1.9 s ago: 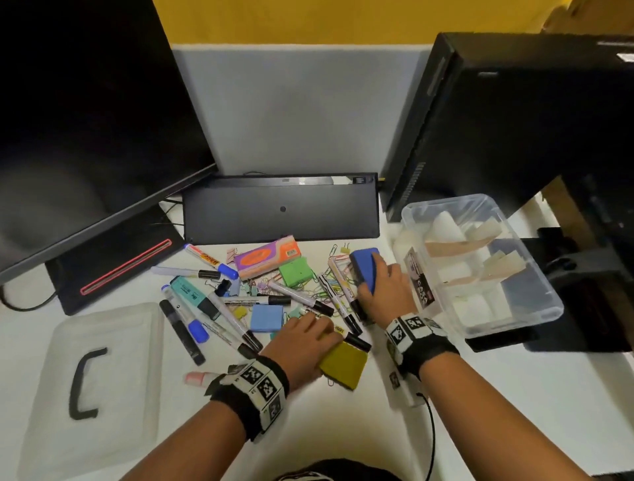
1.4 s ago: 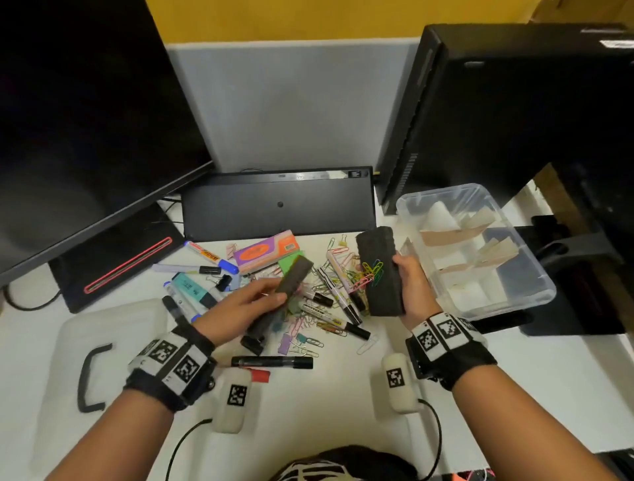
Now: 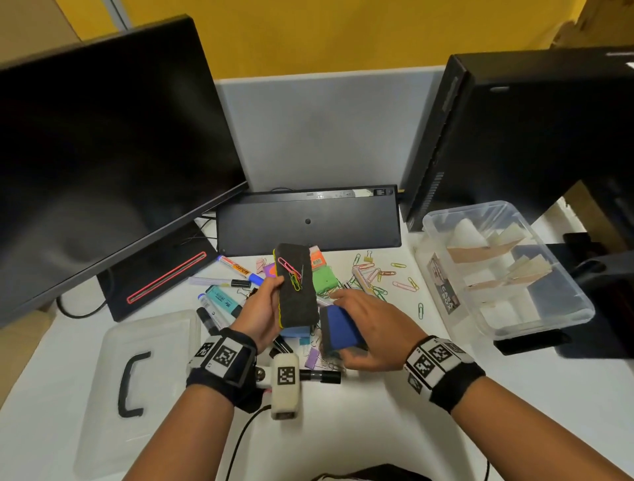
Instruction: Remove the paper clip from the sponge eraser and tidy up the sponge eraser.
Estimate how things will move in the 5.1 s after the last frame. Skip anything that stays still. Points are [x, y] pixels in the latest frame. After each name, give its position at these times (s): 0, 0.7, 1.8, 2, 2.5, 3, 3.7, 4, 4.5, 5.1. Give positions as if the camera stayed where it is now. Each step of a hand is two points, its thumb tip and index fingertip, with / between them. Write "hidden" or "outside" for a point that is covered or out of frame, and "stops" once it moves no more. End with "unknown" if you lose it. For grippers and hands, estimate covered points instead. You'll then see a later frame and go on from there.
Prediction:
yellow sponge eraser: [295, 286] [298, 284] [292, 286] [286, 284] [286, 307] [307, 295] [281, 303] [276, 306] [281, 306] [283, 307]
blue sponge eraser: [342, 329] [339, 332] [331, 332] [346, 335] [372, 297] [334, 293] [298, 296] [292, 297] [298, 297] [298, 299]
bunch of colored paper clips: hidden hidden hidden hidden [368, 309] [337, 303] [311, 298] [299, 296] [304, 300] [308, 300]
few colored paper clips: [291, 274] [308, 274] hidden hidden hidden hidden hidden hidden hidden hidden
left hand: [282, 278]/[303, 279] [287, 275]/[307, 284] [282, 278]/[301, 286] [277, 275]/[293, 283] [280, 297]/[295, 308] [309, 284]/[329, 287] [295, 288]/[308, 283] [285, 289]/[300, 281] [291, 287]/[305, 282] [292, 287]/[306, 284]
right hand: [336, 355]/[332, 308] [335, 354]/[329, 308] [326, 357]/[319, 307] [339, 357]/[337, 312] [380, 271]/[366, 284] [343, 262]/[329, 269] [324, 315]/[320, 295] [341, 312]/[338, 311] [312, 300]/[305, 291] [313, 306]/[304, 286]

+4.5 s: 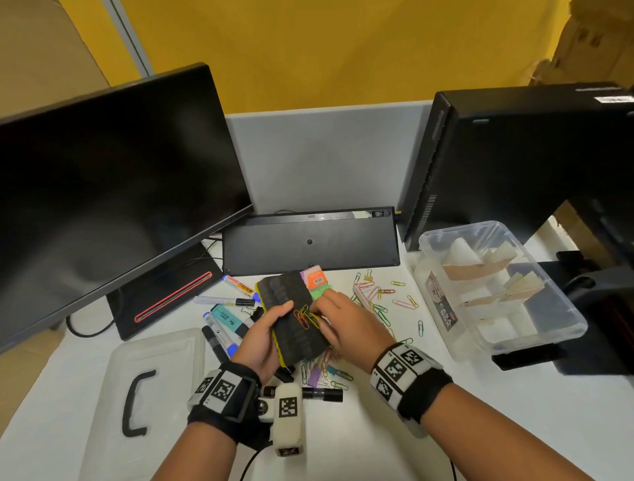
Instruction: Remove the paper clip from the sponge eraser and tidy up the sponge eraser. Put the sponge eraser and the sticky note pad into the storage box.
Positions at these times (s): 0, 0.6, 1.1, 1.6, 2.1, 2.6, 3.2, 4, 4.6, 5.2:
yellow sponge eraser: [284, 322] [286, 323] [279, 315] [284, 317] [254, 323] [199, 337] [187, 340] [219, 346] [276, 316] [287, 322]
blue sponge eraser: [300, 313] [300, 315] [296, 307] [298, 308] [269, 318] [218, 332] [207, 337] [235, 337] [292, 326] [299, 332]
orange and purple eraser pad: [314, 279] [314, 279] [314, 279] [314, 279] [314, 279] [260, 280] [272, 251] [412, 285] [559, 303] [524, 317]
left hand: [293, 304]/[307, 299] [294, 304]/[308, 301] [290, 296]/[300, 293] [297, 299]/[306, 299] [269, 303]/[273, 302] [209, 315]/[217, 315] [198, 317]/[210, 316] [227, 315]/[240, 319] [297, 305]/[294, 299] [310, 316]/[305, 312]
right hand: [314, 316]/[308, 307] [315, 322]/[306, 302] [353, 329]/[346, 319] [310, 316]/[317, 318] [341, 307]/[343, 308] [300, 302]/[287, 272] [318, 261]/[312, 252] [412, 270]/[411, 257] [547, 315]/[528, 284] [517, 313]/[513, 303]

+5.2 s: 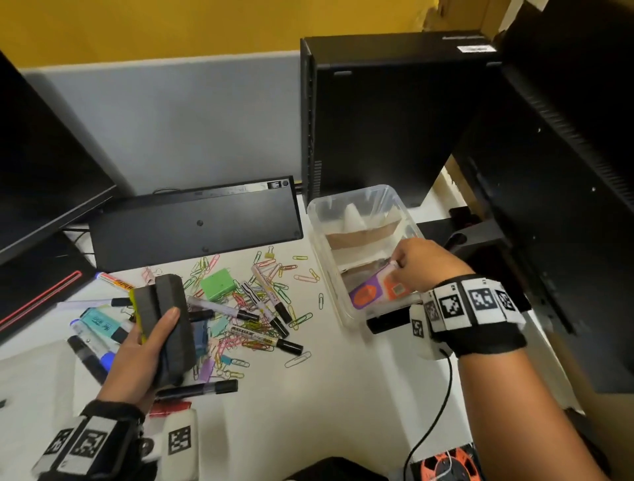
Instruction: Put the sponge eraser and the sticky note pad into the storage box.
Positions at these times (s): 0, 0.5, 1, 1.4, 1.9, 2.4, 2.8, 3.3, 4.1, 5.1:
yellow sponge eraser: [151, 322] [151, 334] [236, 302] [141, 325] [125, 335] [130, 330] [307, 304] [401, 271] [366, 291] [380, 290]
blue sponge eraser: [176, 328] [183, 337] [271, 293] [392, 254] [377, 281] [374, 291] [369, 293] [362, 297] hidden hidden
orange and purple eraser pad: [380, 287] [370, 299] [370, 299] [370, 299] hidden hidden hidden hidden hidden hidden
small light blue box: [199, 335] [199, 335] [199, 335] [199, 335] [199, 335] [199, 335] [199, 335] [199, 335] [199, 335] [151, 335]
left hand: [175, 313]/[181, 306] [176, 321]/[188, 317] [271, 335]/[244, 290] [180, 337]/[162, 310] [158, 341]/[141, 316] [157, 344]/[137, 312] [317, 332]/[293, 271] [353, 298]/[335, 254] [331, 299]/[315, 257] [153, 345]/[157, 318]
right hand: [394, 278]/[393, 268] [392, 262]/[389, 273] [268, 290]/[264, 283] [416, 239]/[420, 225] [391, 276]/[407, 263] [398, 278]/[404, 269] [342, 276]/[333, 262] [418, 254]/[419, 238] [395, 279]/[393, 285] [228, 301]/[218, 278]

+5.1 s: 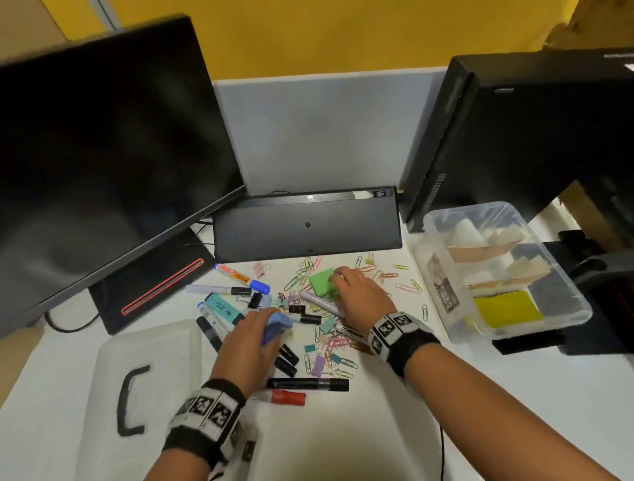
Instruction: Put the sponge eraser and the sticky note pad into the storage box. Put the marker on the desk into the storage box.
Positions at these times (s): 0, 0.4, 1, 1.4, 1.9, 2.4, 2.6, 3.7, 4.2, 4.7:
small green box: [323, 283] [318, 285] [429, 271] [528, 295] [485, 310] [493, 314] stops
small light blue box: [276, 325] [211, 330] [232, 319] [295, 324] [299, 326] [367, 328] [436, 323] [515, 305] [519, 306] [524, 306]
bunch of white markers: [375, 307] [375, 307] [375, 307] [375, 307] [375, 307] [375, 307] [375, 307] [375, 307] [375, 307] [364, 293]
left hand: [282, 334]/[287, 310] [222, 344]/[210, 303] [247, 328]/[230, 296] [303, 334]/[287, 299] [308, 340]/[293, 302] [383, 347]/[365, 307] [446, 340]/[434, 300] [498, 325]/[475, 276] [337, 311]/[348, 294] [328, 308]/[331, 299]
right hand: [340, 302]/[330, 278] [318, 292]/[317, 275] [427, 278]/[420, 249] [528, 304]/[539, 284] [495, 305]/[501, 305] [499, 289]/[493, 292] [450, 310]/[444, 299] [530, 300]/[528, 299] [503, 269]/[502, 274] [385, 314]/[379, 295]

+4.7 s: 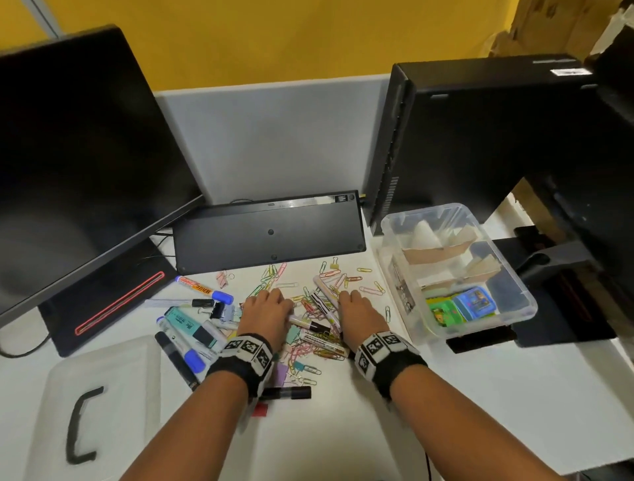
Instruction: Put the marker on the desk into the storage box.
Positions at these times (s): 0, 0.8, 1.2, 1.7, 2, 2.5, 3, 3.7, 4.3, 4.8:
bunch of white markers: [327, 299] [349, 344] [336, 344] [383, 285] [453, 254] [441, 275] [440, 277] hidden hidden hidden
bunch of white black-capped markers: [307, 324] [340, 321] [333, 321] [292, 300] [295, 313] [299, 314] [337, 304] [452, 269] [439, 277] [439, 277]
left hand: [291, 316]/[294, 306] [319, 310]/[327, 308] [313, 315]/[321, 312] [277, 309]/[281, 295] [279, 324]/[284, 313] [285, 325]/[289, 312] [326, 317]/[333, 304] [434, 266]/[434, 258] [356, 319]/[369, 305] [192, 365]/[202, 350]
right hand: [347, 318]/[342, 299] [361, 353]/[365, 345] [351, 350]/[355, 335] [413, 289]/[403, 281] [497, 254]/[484, 238] [459, 264]/[448, 257] [487, 283]/[499, 260] [488, 290]/[495, 267] [479, 295]/[493, 268] [331, 326]/[320, 322]

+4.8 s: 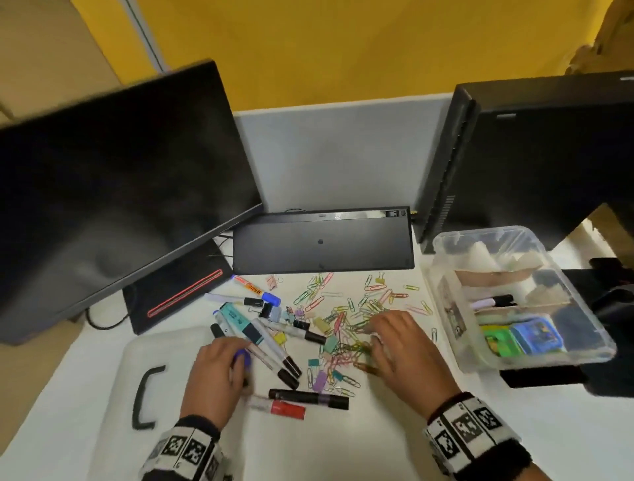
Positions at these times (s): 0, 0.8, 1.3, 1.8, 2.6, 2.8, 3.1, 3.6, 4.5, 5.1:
white marker with black cap: [292, 331] [285, 326] [434, 273] [519, 282] [498, 301] hidden hidden hidden hidden hidden
pale marker with black cap: [236, 300] [238, 300] [267, 290] [305, 309] [412, 308] [493, 291] hidden hidden hidden hidden
white marker with black cap: [276, 348] [276, 348] [276, 348] [276, 348] [276, 348] [276, 348] [276, 348] [276, 348] [269, 340] [312, 319]
left hand: [241, 358]/[251, 345] [223, 304]/[232, 294] [264, 296]/[265, 294] [301, 320]/[303, 313] [405, 318]/[408, 305] [462, 298]/[476, 281] [485, 304]/[489, 290] [361, 325]/[375, 309] [244, 292]/[256, 273] [245, 284]/[247, 277]
right hand: [374, 339]/[363, 334] [300, 333]/[298, 321] [451, 271]/[463, 252] [550, 267]/[572, 262] [547, 319]/[568, 301] [548, 322]/[567, 302] [550, 324]/[566, 303] [537, 321]/[554, 290] [281, 353]/[290, 346] [324, 323]/[321, 311]

